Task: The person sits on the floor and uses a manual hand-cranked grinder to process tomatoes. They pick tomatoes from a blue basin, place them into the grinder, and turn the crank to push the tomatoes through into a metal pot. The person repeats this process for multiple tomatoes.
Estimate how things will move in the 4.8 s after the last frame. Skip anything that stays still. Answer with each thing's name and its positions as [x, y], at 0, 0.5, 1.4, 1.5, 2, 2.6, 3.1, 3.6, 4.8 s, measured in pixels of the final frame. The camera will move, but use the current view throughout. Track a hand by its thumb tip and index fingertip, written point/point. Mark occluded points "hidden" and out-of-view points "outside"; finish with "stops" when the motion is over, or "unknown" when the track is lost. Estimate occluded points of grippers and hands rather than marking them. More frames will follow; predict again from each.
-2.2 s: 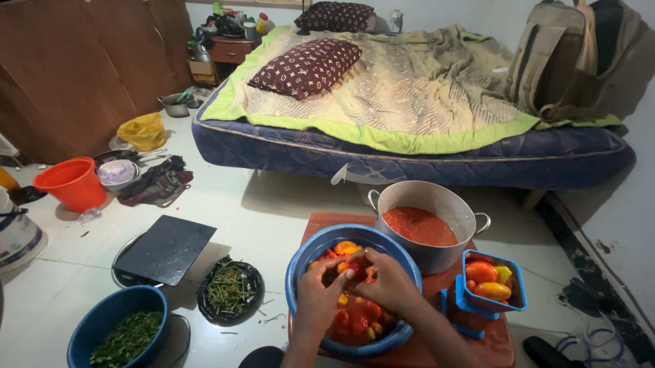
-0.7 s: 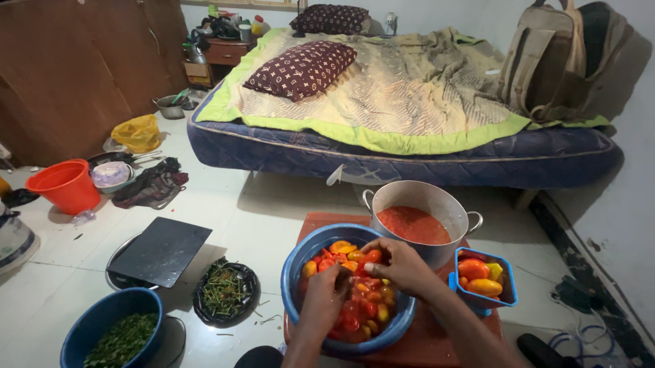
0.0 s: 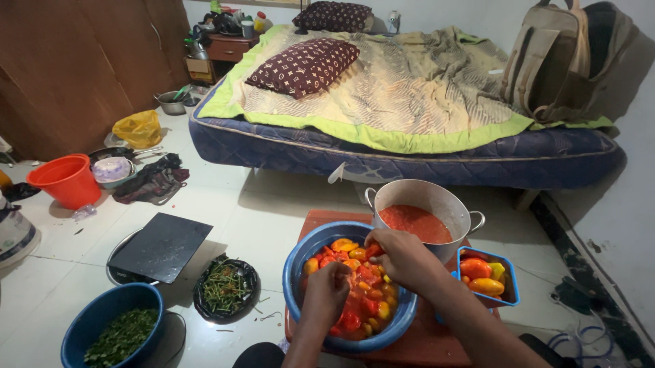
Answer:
blue hand-cranked grinder: [484, 282] [484, 282] [497, 294] [499, 292] [475, 281] [485, 277] [478, 281] stops
small red tomato: [374, 248] [383, 269] hidden hidden hidden hidden hidden hidden hidden
left hand: [345, 281]/[347, 272] [344, 280]/[344, 268] [520, 308]/[493, 257] [518, 304]/[495, 259] [522, 299]/[504, 263] [522, 296]/[502, 269] [523, 300]/[494, 275] [527, 296]/[505, 273] [523, 299]/[497, 270]
right hand: [384, 256]/[370, 244] [378, 277]/[381, 261] [523, 269]/[515, 259] [512, 278]/[506, 271] [486, 296]/[487, 289] [502, 277]/[502, 279] [489, 316]/[483, 320] [479, 292]/[476, 295] [478, 277]/[479, 286]

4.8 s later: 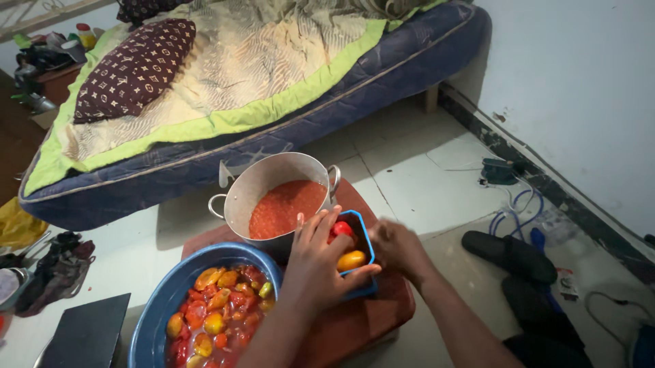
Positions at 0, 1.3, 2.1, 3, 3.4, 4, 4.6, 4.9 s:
left hand: [378, 269]/[351, 243] [348, 252]/[335, 252] [349, 257]/[343, 246] [346, 257]/[342, 246] [341, 242]/[345, 241] stops
right hand: [369, 235]/[375, 242] [374, 239]/[382, 249] [367, 225]/[373, 232] [375, 254]/[383, 265] [371, 227]/[376, 233] [380, 248]/[385, 252] [379, 266]/[384, 276] [368, 224]/[373, 229]

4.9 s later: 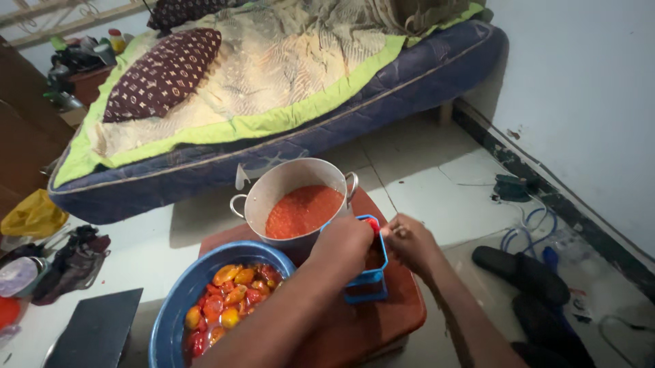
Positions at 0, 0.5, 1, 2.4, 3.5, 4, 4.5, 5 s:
left hand: [358, 247]/[361, 246] [351, 247]/[353, 245] [359, 261]/[360, 255] [384, 277]/[350, 239] [385, 271]/[356, 247] [383, 265]/[354, 254] [362, 258]/[350, 250] [362, 263]/[351, 244]
right hand: [382, 232]/[386, 237] [387, 273]/[396, 278] [382, 246]/[384, 253] [390, 255]/[389, 257] [381, 230]/[383, 230] [392, 241]/[395, 246] [382, 259]/[389, 265] [383, 227]/[387, 235]

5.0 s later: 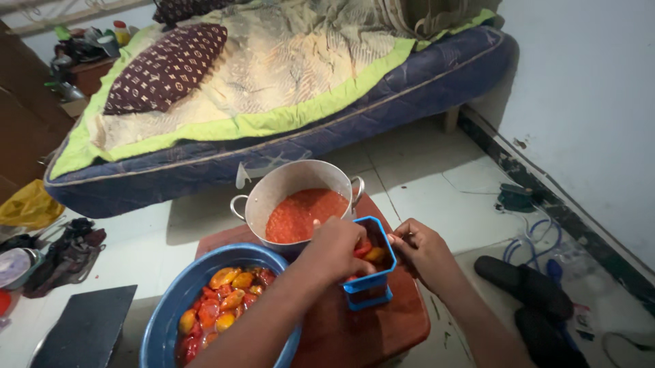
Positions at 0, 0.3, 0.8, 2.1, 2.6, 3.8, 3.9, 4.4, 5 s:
left hand: [368, 271]/[357, 252] [365, 259]/[363, 210] [358, 253]/[354, 225] [357, 258]/[351, 229] [381, 257]/[355, 221] [360, 267]/[355, 227] [362, 266]/[356, 227] [363, 260]/[361, 232] [376, 271]/[358, 229]
right hand: [390, 236]/[394, 243] [388, 232]/[397, 241] [392, 265]/[400, 268] [401, 279]/[410, 288] [386, 218]/[387, 230] [391, 280]/[394, 277] [400, 287]/[408, 293] [396, 249]/[399, 260] [406, 267]/[398, 257]

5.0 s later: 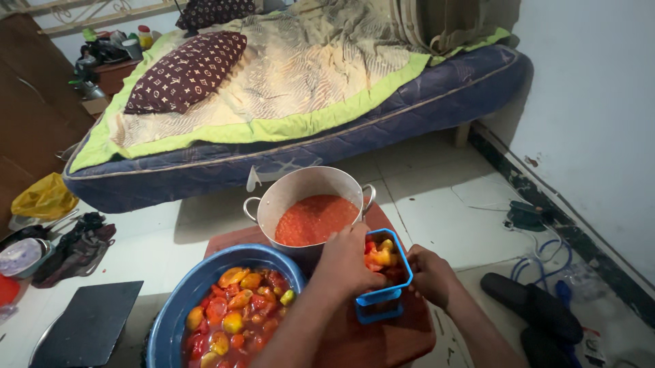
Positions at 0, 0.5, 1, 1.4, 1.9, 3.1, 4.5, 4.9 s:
left hand: [382, 279]/[366, 237] [375, 285]/[364, 240] [402, 301]/[382, 248] [402, 306]/[386, 259] [402, 300]/[382, 249] [405, 300]/[383, 273] [403, 295]/[368, 274] [402, 300]/[371, 246]
right hand: [412, 278]/[404, 268] [410, 298]/[414, 293] [402, 292]/[405, 288] [413, 291]/[422, 297] [401, 285]/[400, 290] [406, 256]/[409, 264] [414, 289]/[419, 302] [392, 251]/[395, 263]

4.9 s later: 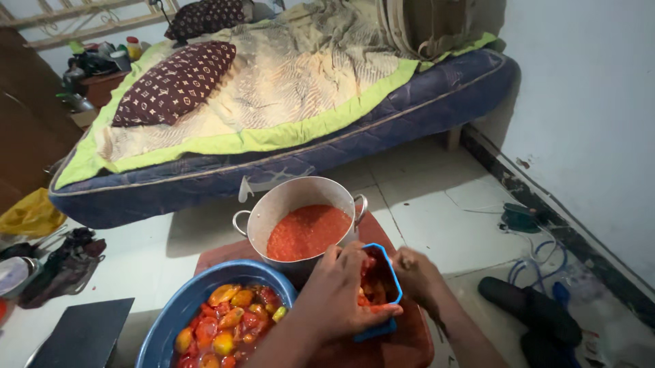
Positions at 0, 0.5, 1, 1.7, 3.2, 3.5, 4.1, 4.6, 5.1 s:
left hand: [398, 316]/[365, 258] [397, 314]/[361, 247] [396, 308]/[369, 279] [402, 310]/[367, 284] [399, 312]/[366, 290] [403, 314]/[375, 277] [400, 311]/[370, 284] [401, 310]/[364, 288] [400, 306]/[372, 284]
right hand: [386, 260]/[390, 272] [406, 273]/[410, 289] [405, 299]/[406, 312] [400, 301]/[402, 308] [405, 287]/[405, 288] [390, 259]/[392, 266] [406, 289]/[415, 305] [393, 286]/[388, 291] [393, 256]/[395, 262]

